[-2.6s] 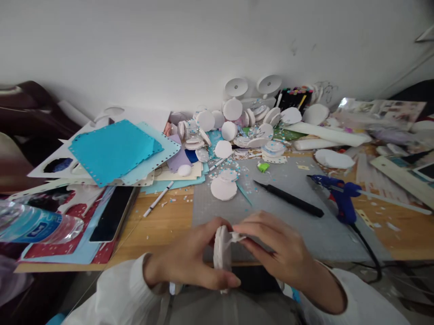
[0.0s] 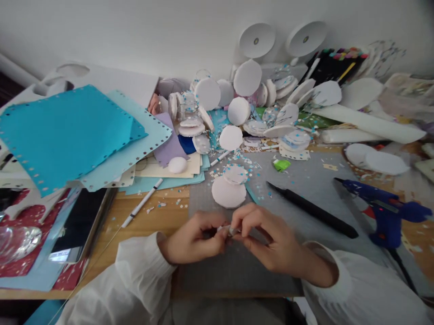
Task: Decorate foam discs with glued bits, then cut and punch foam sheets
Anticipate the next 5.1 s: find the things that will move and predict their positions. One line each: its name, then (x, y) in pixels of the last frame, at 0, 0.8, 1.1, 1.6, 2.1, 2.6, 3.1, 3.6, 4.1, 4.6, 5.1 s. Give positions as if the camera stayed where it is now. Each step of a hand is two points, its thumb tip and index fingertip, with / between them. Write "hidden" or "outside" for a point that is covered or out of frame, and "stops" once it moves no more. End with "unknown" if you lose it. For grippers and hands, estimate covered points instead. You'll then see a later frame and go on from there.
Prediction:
small white foam piece: (227, 231) (231, 219) (235, 227) (236, 230) (238, 233) (239, 236) (234, 233) (235, 239) (233, 234) (231, 229) (233, 233)
left hand: (235, 232)/(224, 247) (223, 221)/(218, 235) (231, 230)/(226, 243) (235, 232)/(227, 242) (234, 238)/(229, 251) (239, 237)/(239, 260) (234, 245)/(230, 254) (237, 251)/(233, 255) (234, 241)/(229, 252) (233, 235)/(221, 251) (233, 242)/(227, 258)
right hand: (239, 235)/(244, 240) (237, 227)/(240, 230) (237, 232)/(236, 240) (238, 233)/(234, 238) (236, 239)/(230, 238) (243, 241)/(245, 254) (235, 233)/(249, 255) (230, 233)/(250, 255) (230, 228)/(251, 255) (238, 234)/(237, 237) (236, 238)/(237, 241)

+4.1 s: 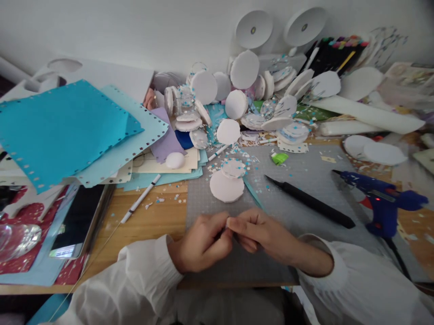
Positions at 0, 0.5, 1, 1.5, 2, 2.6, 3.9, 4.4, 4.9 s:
small white foam piece: (231, 226) (229, 221) (231, 226) (232, 224) (229, 226) (226, 223) (236, 230) stops
left hand: (232, 233)/(226, 244) (231, 227)/(219, 244) (231, 235)/(225, 249) (229, 236)/(225, 250) (232, 231)/(218, 245) (230, 227)/(223, 243) (239, 234)/(237, 258) (239, 238)/(234, 260) (231, 239)/(228, 252)
right hand: (228, 221)/(248, 247) (235, 227)/(235, 229) (234, 230)/(235, 234) (235, 227)/(240, 238) (234, 230)/(239, 236) (229, 226)/(237, 238) (239, 234)/(238, 249) (240, 234)/(239, 252) (237, 236)/(239, 242)

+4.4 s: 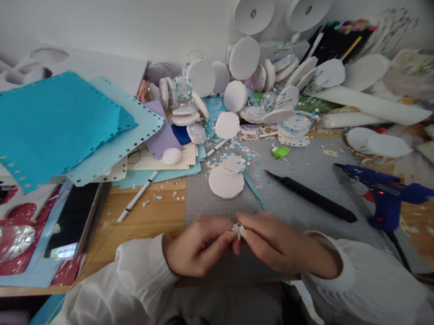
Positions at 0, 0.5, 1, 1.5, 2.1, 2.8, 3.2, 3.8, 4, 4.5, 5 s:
small white foam piece: (237, 230) (237, 227) (234, 224) (231, 222) (234, 224) (237, 230) (240, 234) (238, 236) (237, 243) (236, 241) (224, 214)
left hand: (240, 237)/(234, 258) (231, 237)/(228, 250) (228, 236)/(227, 244) (230, 230)/(221, 248) (231, 225)/(225, 241) (240, 231)/(225, 253) (240, 238)/(236, 265) (246, 245)/(241, 273) (247, 252)/(238, 281) (246, 253)/(234, 280) (235, 221)/(224, 236)
right hand: (240, 232)/(239, 250) (237, 233)/(239, 239) (235, 234)/(232, 238) (234, 225)/(234, 233) (236, 228)/(235, 235) (237, 240)/(240, 244) (242, 242)/(244, 256) (240, 239)/(241, 262) (240, 242)/(241, 275) (240, 240)/(241, 271) (238, 223)/(237, 227)

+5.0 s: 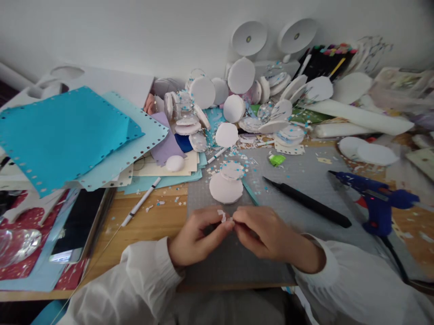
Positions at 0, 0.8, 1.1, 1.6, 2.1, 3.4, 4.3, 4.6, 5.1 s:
small white foam piece: (224, 218) (228, 222) (230, 225) (233, 232) (233, 234) (231, 226) (235, 233) (234, 223) (232, 216)
left hand: (234, 224)/(224, 239) (234, 225)/(228, 233) (232, 222)/(223, 237) (236, 241)/(230, 242) (235, 242)/(231, 248) (233, 233)/(236, 247) (235, 243)/(239, 232) (233, 233)/(241, 223) (232, 228)/(237, 205)
right hand: (237, 227)/(237, 231) (235, 229)/(236, 232) (231, 231)/(239, 239) (235, 235)/(243, 241) (234, 235)/(246, 245) (239, 229)/(241, 230) (244, 235)/(252, 248) (239, 226)/(254, 236) (236, 219)/(242, 230)

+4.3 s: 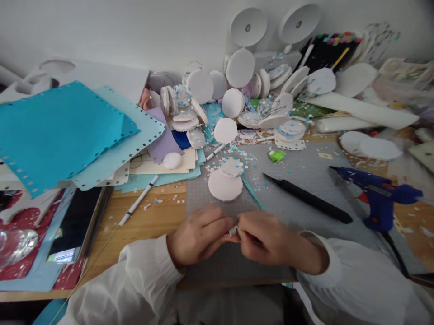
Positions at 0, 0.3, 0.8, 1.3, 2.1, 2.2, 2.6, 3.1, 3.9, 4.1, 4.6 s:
small white foam piece: (234, 231) (233, 221) (231, 214) (230, 225) (228, 235) (228, 234) hidden hidden (232, 291) outside outside
left hand: (234, 241)/(238, 230) (232, 231)/(240, 221) (232, 226)/(236, 203) (232, 232)/(230, 240) (233, 241)/(224, 249) (232, 240)/(224, 250) (236, 237)/(226, 251) unknown
right hand: (244, 233)/(252, 246) (239, 224)/(253, 234) (235, 217)/(242, 228) (236, 231)/(238, 239) (238, 240)/(248, 249) (237, 238)/(248, 248) (237, 241)/(246, 251) (229, 238)/(239, 244) (254, 278)/(245, 289) outside/(233, 317) outside

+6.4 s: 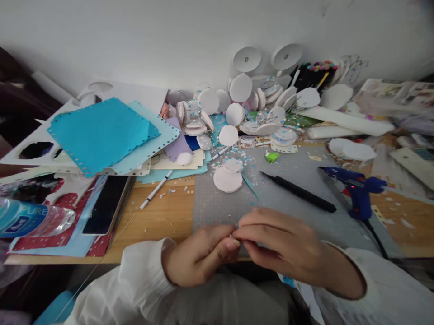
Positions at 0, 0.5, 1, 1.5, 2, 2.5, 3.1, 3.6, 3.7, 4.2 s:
small white foam piece: (232, 237) (219, 214) (230, 197) (229, 196) (225, 192) (227, 193) stops
left hand: (238, 244)/(231, 261) (226, 216)/(208, 236) (228, 190)/(232, 210) (227, 197)/(226, 196) (231, 197)/(225, 193) (230, 201)/(226, 195) (231, 203)/(223, 200) (229, 194)/(227, 197) (229, 194)/(227, 196) (231, 202)/(231, 206)
right hand: (247, 242)/(236, 243) (257, 246)/(233, 244) (231, 205)/(227, 198) (234, 198)/(226, 190) (233, 194)/(228, 192) (235, 196)/(228, 194) (234, 200)/(234, 204) (236, 196)/(230, 192) (235, 197)/(229, 192) (235, 198)/(230, 196)

